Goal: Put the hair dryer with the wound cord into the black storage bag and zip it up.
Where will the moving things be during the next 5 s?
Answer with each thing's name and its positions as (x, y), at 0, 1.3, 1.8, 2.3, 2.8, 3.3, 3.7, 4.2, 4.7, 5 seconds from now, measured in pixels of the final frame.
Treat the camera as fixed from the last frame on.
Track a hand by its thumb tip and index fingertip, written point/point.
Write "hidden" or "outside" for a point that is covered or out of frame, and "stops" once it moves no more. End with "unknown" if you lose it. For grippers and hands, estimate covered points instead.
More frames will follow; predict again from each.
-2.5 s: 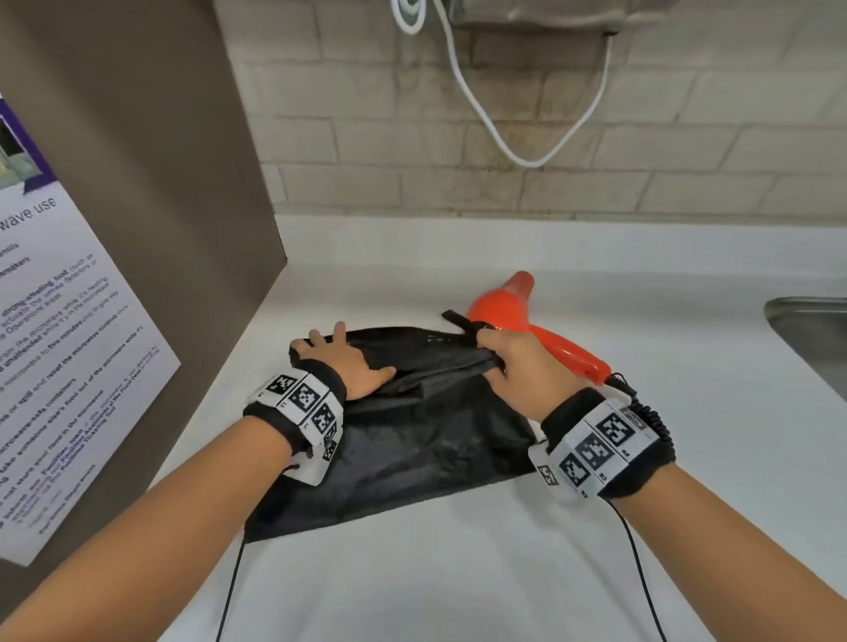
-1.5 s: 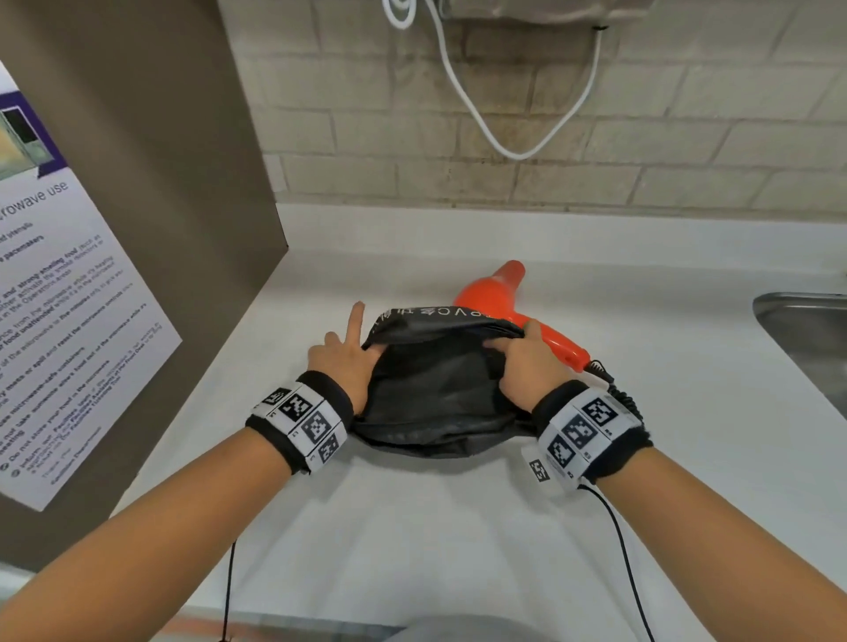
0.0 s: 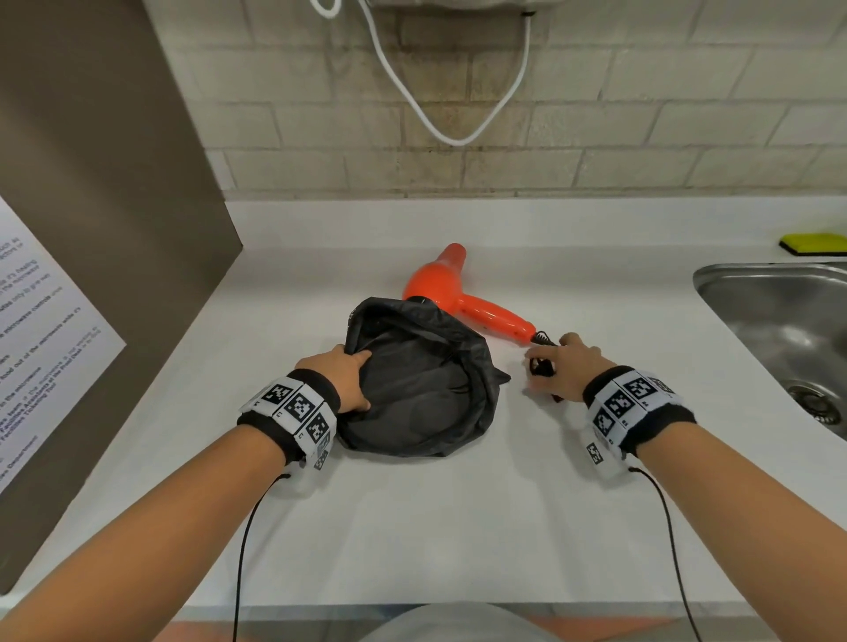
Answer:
black zippered storage bag: (418, 380) (413, 370) (415, 368) (405, 374) (407, 367) (401, 357) (415, 350) (417, 341) (405, 359) (402, 350)
orange hair dryer with wound black cord: (450, 291) (466, 287) (411, 200) (388, 266) (409, 264) (430, 258) (438, 258) (427, 250) (397, 251) (382, 257)
left hand: (374, 403)/(369, 346) (342, 358)/(369, 334) (353, 353)/(399, 329) (359, 284)/(376, 310) (373, 342)/(374, 307) (348, 299)/(361, 291) (356, 276)/(375, 254) (380, 242)/(388, 197) (405, 270)/(385, 200) (389, 274)/(366, 207)
right hand: (528, 381)/(525, 357) (532, 355)/(530, 326) (466, 319)/(475, 275) (451, 370)/(460, 322) (458, 355)/(467, 328) (466, 354)/(476, 329) (471, 354)/(482, 330) (468, 341)/(477, 343) (450, 382)/(443, 353) (461, 384)/(454, 331)

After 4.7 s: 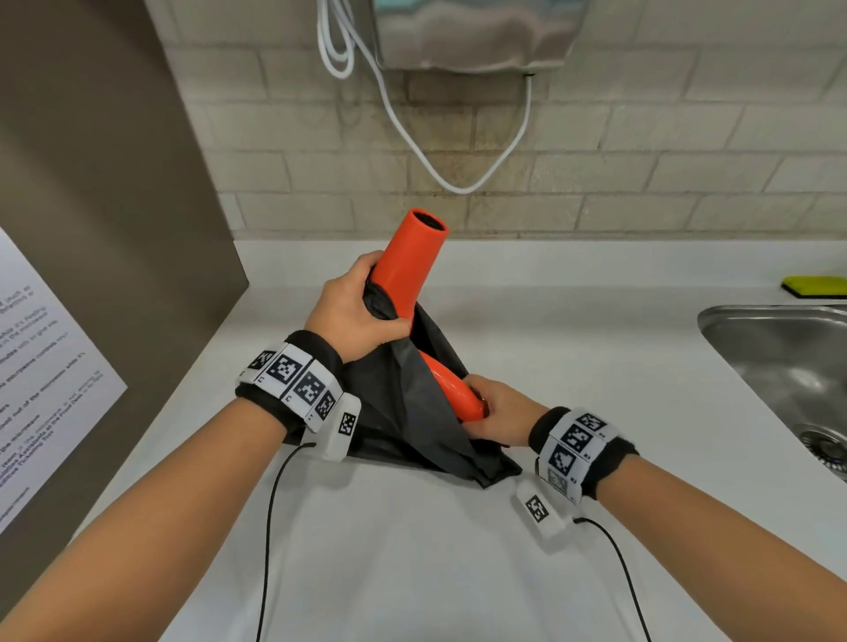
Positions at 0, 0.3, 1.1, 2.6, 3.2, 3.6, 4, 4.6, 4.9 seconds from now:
black zippered storage bag: (410, 408) (406, 396) (394, 385) (406, 396) (429, 379) (447, 344) (450, 360) (422, 364) (412, 367)
orange hair dryer with wound black cord: (404, 298) (389, 304) (361, 308) (350, 337) (370, 306) hidden hidden hidden hidden
left hand: (411, 318)/(392, 249) (395, 321)/(374, 255) (364, 311)/(337, 257) (357, 343)/(330, 300) (332, 316)/(343, 299) (335, 253)/(352, 242) (358, 258)/(373, 250) (360, 285)/(369, 263) (368, 289)/(367, 268)
right hand: (455, 431)/(448, 400) (466, 431)/(459, 376) (506, 388)/(476, 345) (486, 390)/(494, 374) (546, 301)/(534, 291) (580, 264)/(586, 232) (530, 316)/(517, 294) (440, 298)/(436, 277) (438, 298)/(426, 288)

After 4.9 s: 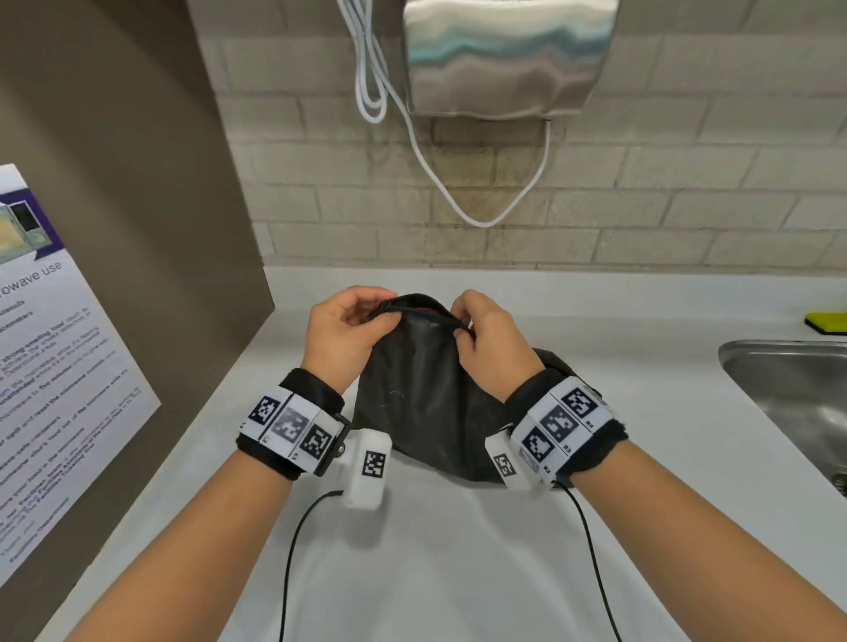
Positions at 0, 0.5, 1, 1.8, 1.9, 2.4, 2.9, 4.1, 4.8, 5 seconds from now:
black zippered storage bag: (434, 393) (427, 403) (424, 408) (436, 403) (434, 404) (453, 395) (485, 408) (445, 361) (335, 351) (324, 355)
left hand: (394, 317)/(395, 298) (411, 328)/(423, 317) (412, 336)/(425, 326) (427, 316)/(426, 315) (419, 314)/(418, 316) (428, 324)/(421, 287) (448, 341)/(447, 318) (336, 341)/(361, 325) (246, 305)/(274, 307) (244, 302)/(263, 303)
right hand: (460, 327)/(449, 317) (396, 318)/(420, 348) (416, 334)/(439, 346) (444, 297)/(451, 326) (439, 299)/(448, 326) (511, 317)/(511, 338) (603, 383)/(609, 398) (554, 283)/(550, 278) (423, 297)/(403, 292) (418, 311)/(404, 310)

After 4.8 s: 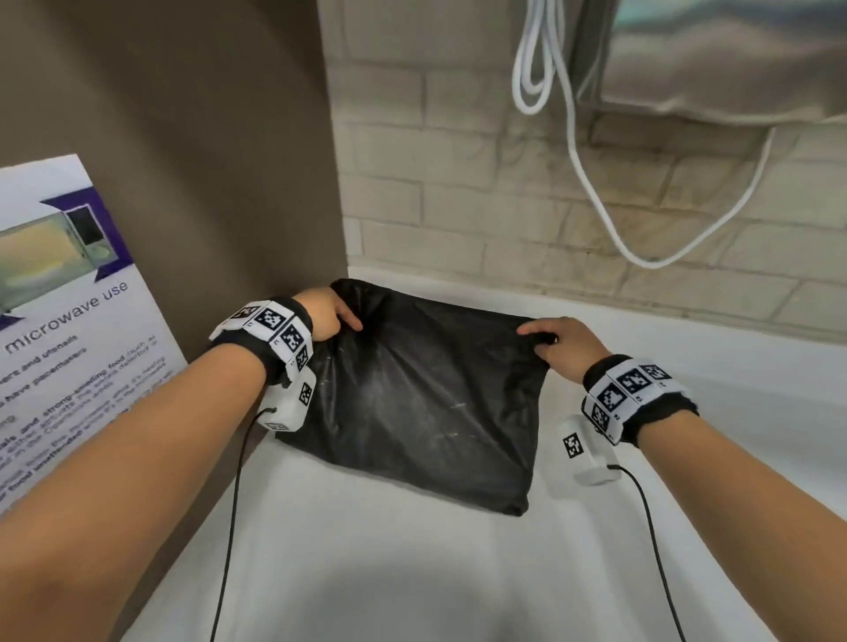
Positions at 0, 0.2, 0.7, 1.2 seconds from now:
left hand: (329, 324)/(359, 328) (326, 317)/(345, 317) (357, 336)/(357, 320) (377, 398)/(377, 336)
right hand: (543, 344)/(516, 332) (527, 355)/(509, 350) (476, 382)/(478, 384) (473, 401)/(483, 364)

